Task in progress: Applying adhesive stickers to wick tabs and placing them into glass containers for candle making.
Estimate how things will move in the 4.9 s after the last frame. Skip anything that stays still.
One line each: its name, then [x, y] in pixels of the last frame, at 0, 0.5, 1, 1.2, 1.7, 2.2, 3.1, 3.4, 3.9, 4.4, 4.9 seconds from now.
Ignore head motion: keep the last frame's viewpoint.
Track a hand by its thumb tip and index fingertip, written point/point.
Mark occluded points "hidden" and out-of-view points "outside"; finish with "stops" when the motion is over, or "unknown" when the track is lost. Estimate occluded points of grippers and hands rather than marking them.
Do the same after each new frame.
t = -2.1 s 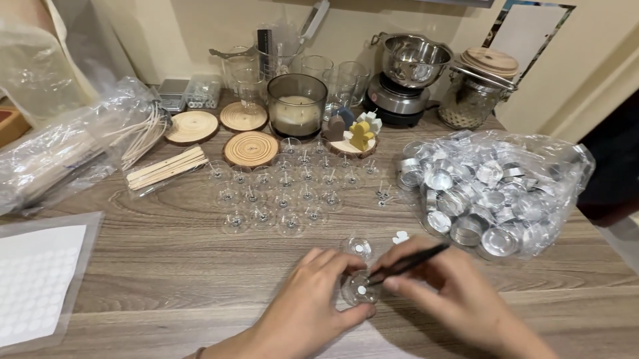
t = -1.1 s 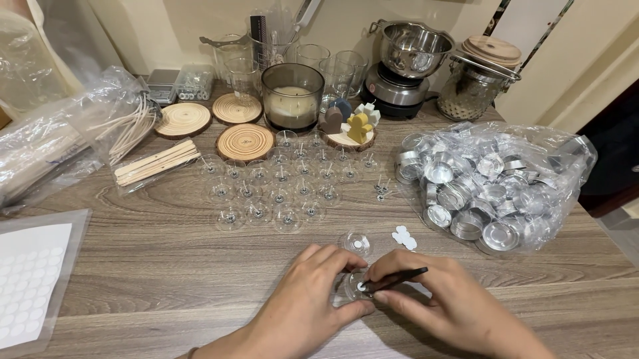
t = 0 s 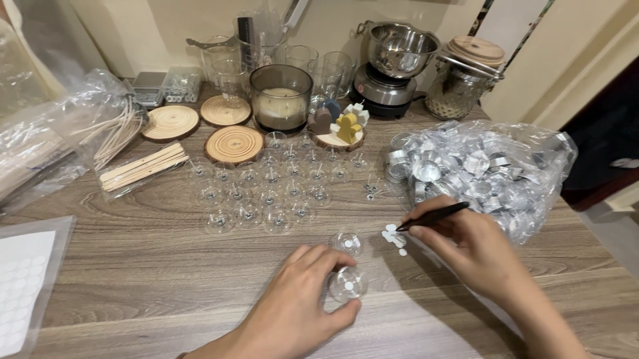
black tweezers: [435, 215] [436, 209] [429, 198] [411, 193] [422, 201] [396, 232] [379, 256] [376, 255] [375, 260] [373, 262] [438, 208]
clear tealight cup: [347, 284] [322, 259] [323, 258] [323, 257] [328, 259] [318, 260] [321, 260] [320, 257] [321, 256] [322, 257] [311, 241]
short wick with metal tab: [370, 196] [370, 196] [370, 196] [370, 195] [377, 201] [342, 246] [325, 259] [324, 256] [324, 257] [325, 258] [313, 240]
left hand: [353, 308]/[347, 268] [325, 282]/[324, 240] [330, 279]/[325, 232] [330, 278]/[323, 232] [339, 280]/[324, 231] [349, 269]/[334, 239] [331, 284]/[318, 236] [328, 278]/[316, 236] [328, 276]/[316, 234] [329, 276]/[317, 233] [319, 259]/[309, 221]
right hand: [414, 231]/[411, 218] [420, 229]/[412, 214] [407, 205]/[413, 201] [391, 199]/[399, 195] [401, 205]/[407, 201] [382, 237]/[382, 236] [359, 263]/[365, 259] [356, 263]/[365, 263] [354, 266]/[358, 262] [354, 269]/[357, 260] [413, 214]/[418, 206]

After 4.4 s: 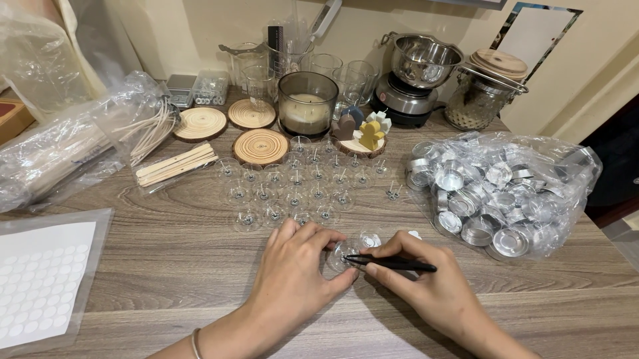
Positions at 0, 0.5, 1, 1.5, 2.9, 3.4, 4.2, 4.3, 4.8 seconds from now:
black tweezers: [392, 263] [458, 214] [460, 204] [426, 197] [431, 201] [427, 202] [404, 256] stops
clear tealight cup: [341, 256] [331, 240] [330, 216] hidden hidden hidden hidden hidden hidden
clear tealight cup: [368, 243] [368, 243] [368, 243] [366, 242] [353, 248] [353, 247] [355, 251] stops
short wick with metal tab: [345, 257] [333, 239] hidden hidden hidden hidden hidden hidden hidden
short wick with metal tab: [389, 193] [389, 193] [389, 193] [389, 193] [389, 193] [387, 198] [357, 252] stops
left hand: [349, 276]/[337, 234] [339, 258]/[330, 221] [346, 248]/[337, 197] [373, 261]/[358, 223] [372, 272]/[353, 220] [368, 270]/[350, 221] [361, 272]/[347, 234] stops
right hand: [373, 270]/[376, 261] [433, 218]/[437, 211] [439, 206]/[444, 199] [408, 201]/[412, 197] [415, 203]/[421, 199] [408, 207]/[412, 205] [385, 262]/[385, 258] stops

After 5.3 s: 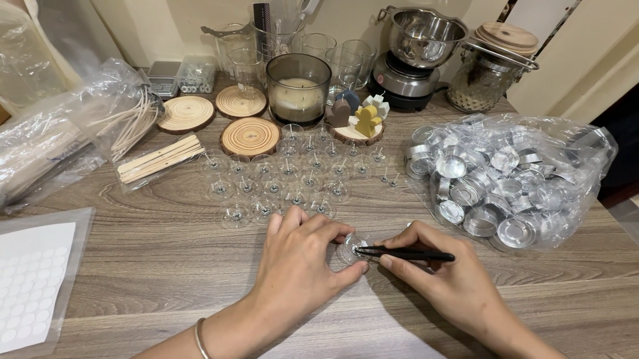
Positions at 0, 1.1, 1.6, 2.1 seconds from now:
black tweezers: [406, 253] [411, 243] [403, 252] [489, 200]
right hand: [388, 263]/[387, 251] [391, 253]/[393, 242] [379, 260]/[386, 247] [461, 203]/[463, 196]

